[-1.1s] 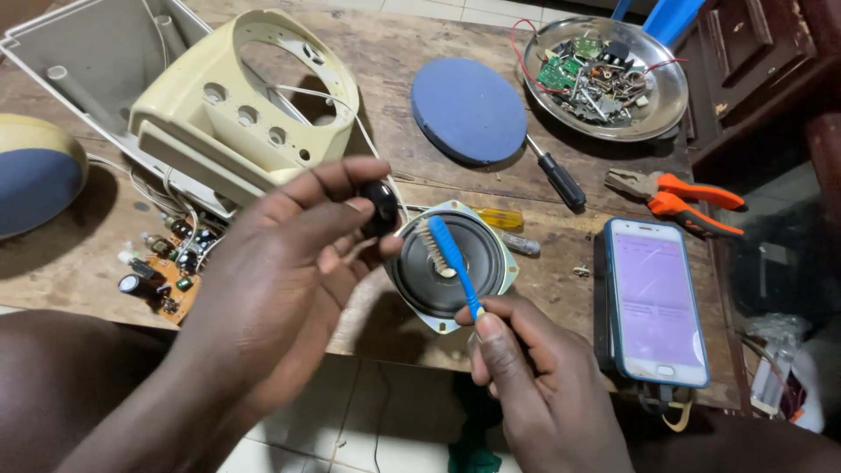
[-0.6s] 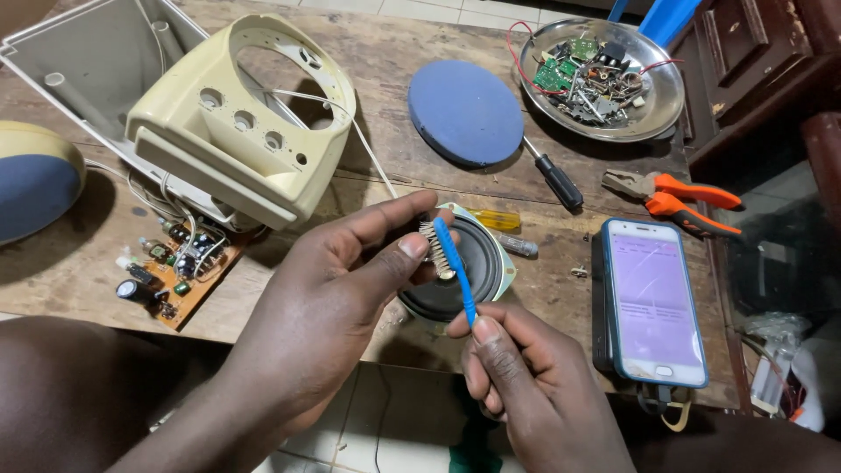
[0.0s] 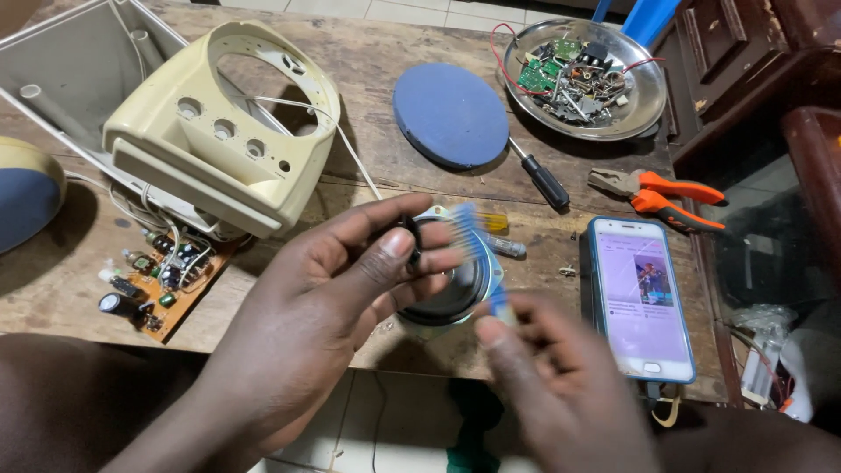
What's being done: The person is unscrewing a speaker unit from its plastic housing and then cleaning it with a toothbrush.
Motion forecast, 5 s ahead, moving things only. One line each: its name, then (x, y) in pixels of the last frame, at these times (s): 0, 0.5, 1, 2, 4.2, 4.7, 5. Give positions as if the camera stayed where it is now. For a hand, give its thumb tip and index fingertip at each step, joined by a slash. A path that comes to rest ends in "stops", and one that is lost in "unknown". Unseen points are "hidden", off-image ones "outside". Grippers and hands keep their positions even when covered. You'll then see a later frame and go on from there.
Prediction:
blue toothbrush: (491, 279) (763, 226) (767, 228) (498, 280) hidden (672, 312) (709, 278)
small glossy black speaker dust cap: (413, 242) (408, 240) (408, 243) (428, 266) (416, 244) (406, 237) (404, 246)
left hand: (407, 235)/(436, 202) (402, 231)/(431, 199) (400, 231)/(430, 208) (417, 264)/(450, 223) (399, 236)/(435, 213) (406, 240)/(429, 201) (404, 230)/(431, 216)
right hand: (506, 316)/(481, 318) (740, 246)/(714, 267) (717, 244)/(653, 280) (512, 316)/(511, 289) unknown

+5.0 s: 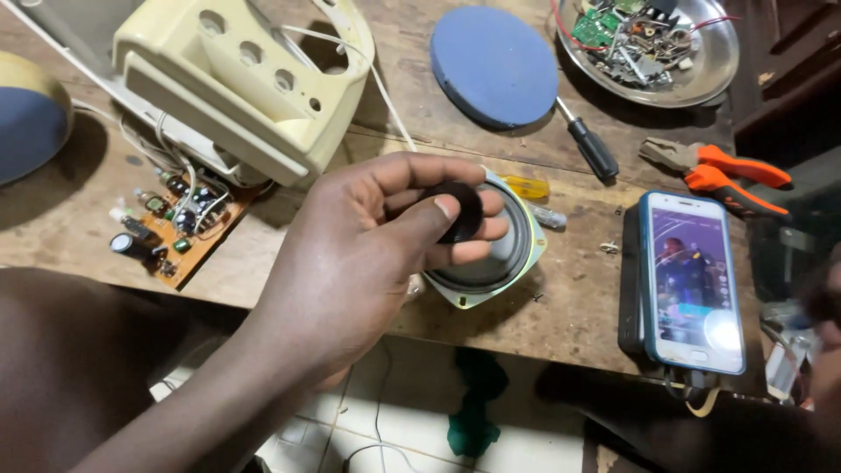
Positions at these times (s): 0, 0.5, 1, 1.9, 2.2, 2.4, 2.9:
blue toothbrush: (824, 274) (836, 239) outside (502, 274) (527, 264) (658, 195) outside
small glossy black speaker dust cap: (455, 212) (462, 227) (463, 228) (461, 227) (460, 230) (453, 224) (465, 245)
left hand: (457, 193)/(487, 179) (467, 212)/(498, 200) (468, 212)/(499, 201) (444, 235)/(497, 187) (450, 234)/(499, 184) (457, 218)/(495, 182) (471, 220)/(507, 204)

